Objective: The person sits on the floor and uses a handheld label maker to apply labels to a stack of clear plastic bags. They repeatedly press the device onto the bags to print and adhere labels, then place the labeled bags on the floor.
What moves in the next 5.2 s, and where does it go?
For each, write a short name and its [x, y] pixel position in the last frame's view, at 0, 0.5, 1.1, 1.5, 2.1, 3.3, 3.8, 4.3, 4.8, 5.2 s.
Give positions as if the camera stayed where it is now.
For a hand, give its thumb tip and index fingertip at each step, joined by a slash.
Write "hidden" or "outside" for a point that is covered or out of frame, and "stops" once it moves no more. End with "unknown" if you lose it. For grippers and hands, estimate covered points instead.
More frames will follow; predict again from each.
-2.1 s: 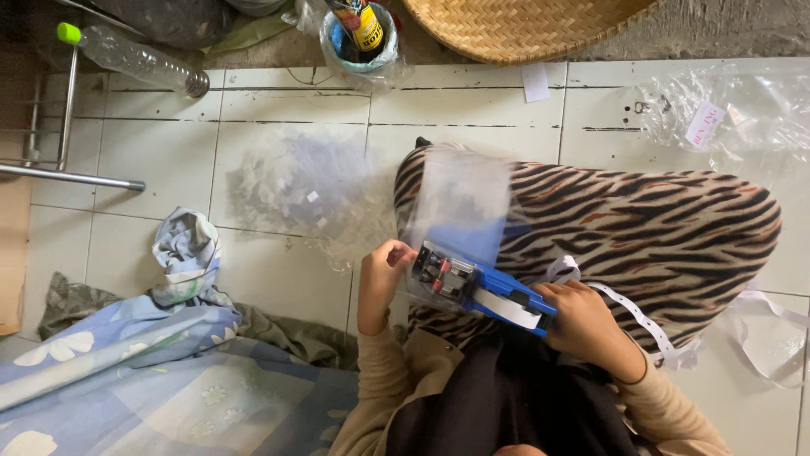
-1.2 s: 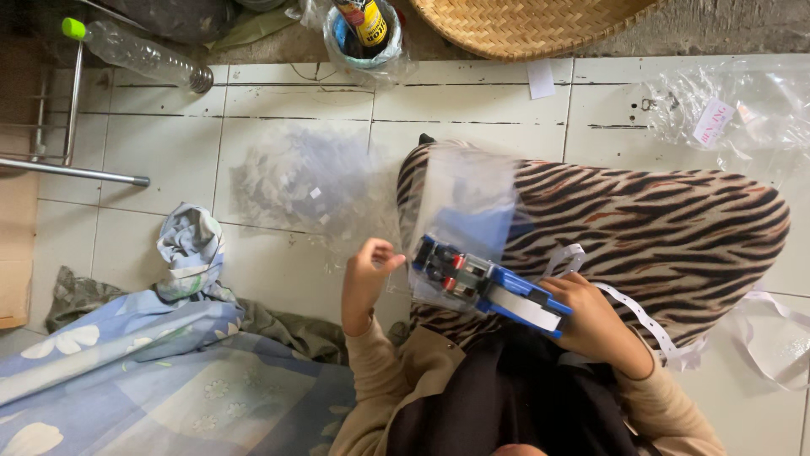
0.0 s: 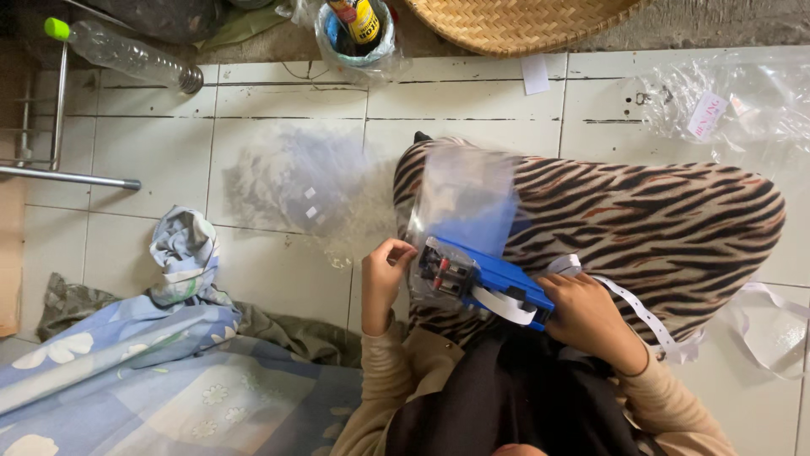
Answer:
blue handheld label gun: [486, 282] [509, 276] [515, 290] [541, 280] [671, 203] [672, 200] [670, 198] [671, 199] [561, 209] [467, 221]
stack of clear plastic bags: [463, 218] [463, 218] [463, 218] [463, 218] [463, 218] [535, 267] [455, 200] [433, 206] [444, 206] [445, 198]
white label backing strip: [626, 301] [627, 302] [572, 271] [575, 270] [556, 287] [566, 289] [549, 293] [550, 292] [554, 304] [561, 297]
clear plastic bag: [453, 228] [361, 210] hidden hidden hidden hidden hidden hidden hidden hidden
clear plastic bag: hidden hidden [458, 233] [457, 240] [434, 237] hidden hidden hidden hidden hidden
left hand: [414, 251]/[408, 251] [393, 257]/[371, 238] [427, 260]/[412, 246] [421, 253]/[412, 248] [376, 240]/[374, 239] [502, 288]/[471, 280] [414, 213]/[401, 211] [411, 222]/[390, 212] [420, 211]/[392, 180] [403, 220]/[389, 209]
right hand: [548, 317]/[536, 289] [549, 327]/[552, 304] [577, 332]/[559, 301] [580, 328]/[577, 302] [643, 257]/[625, 244] [645, 258]/[624, 244] [642, 256]/[631, 243] [639, 258]/[628, 244] [569, 272]/[566, 248] [514, 253]/[515, 225]

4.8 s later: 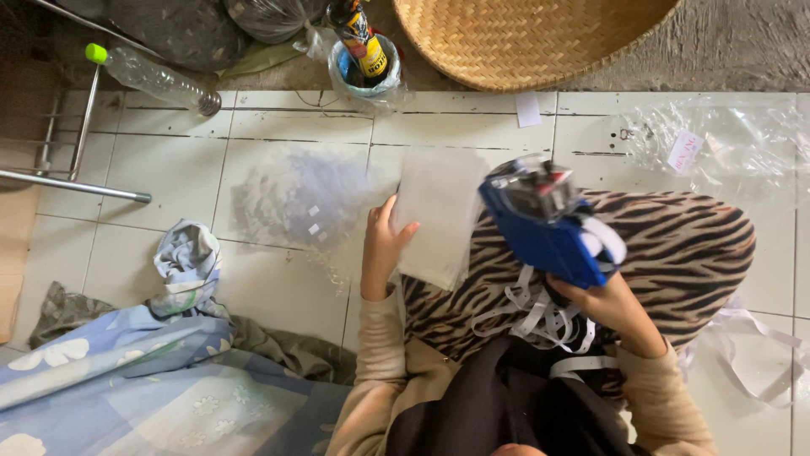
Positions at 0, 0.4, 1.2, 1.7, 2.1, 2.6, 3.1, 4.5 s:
blue handheld label gun: [547, 225] [461, 235] [485, 208] [458, 214] [495, 199] [469, 197] [507, 196] [502, 204]
clear plastic bag: hidden hidden hidden [432, 207] [385, 216] hidden hidden hidden
left hand: [417, 225]/[392, 197] [402, 235]/[389, 224] [393, 219]/[375, 209] [390, 221]/[384, 220] [349, 224]/[345, 227] [408, 235]/[386, 219] [387, 227]/[376, 215] [343, 227]/[329, 228]
right hand: [555, 284]/[552, 262] [503, 265]/[505, 240] [523, 251]/[526, 236] [504, 251]/[509, 232] [529, 248]/[530, 223] [506, 245]/[513, 228] [538, 244]/[542, 221] [533, 254]/[539, 230]

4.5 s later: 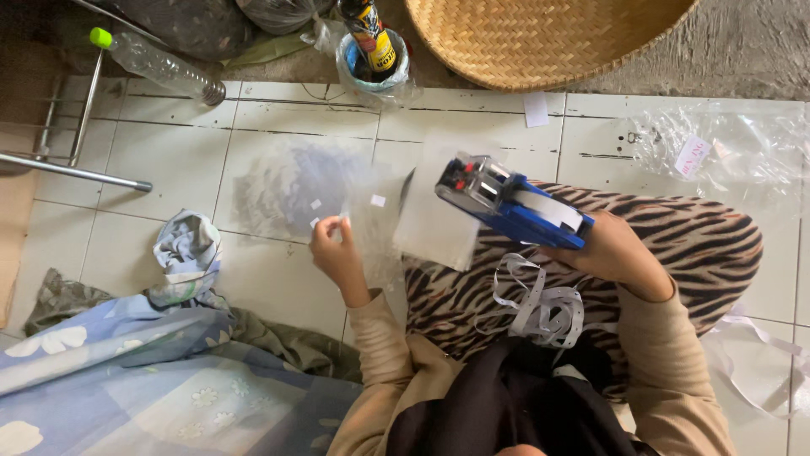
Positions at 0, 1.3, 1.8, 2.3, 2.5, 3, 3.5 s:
blue handheld label gun: [511, 204] [500, 190] [536, 173] [525, 210] [537, 178] [482, 201] [537, 184]
clear plastic bag: hidden hidden [436, 203] [429, 205] [407, 208] [358, 205] [358, 205]
left hand: [349, 223]/[334, 223] [307, 241]/[306, 241] [386, 226]/[385, 227] [383, 229]/[380, 233] [358, 231]/[352, 233] [403, 229]/[387, 215] [400, 222]/[394, 219]
right hand: [541, 255]/[548, 231] [525, 245]/[521, 218] [545, 239]/[535, 222] [556, 253]/[560, 227] [552, 234]/[552, 203] [519, 245]/[531, 230] [553, 235]/[560, 207]

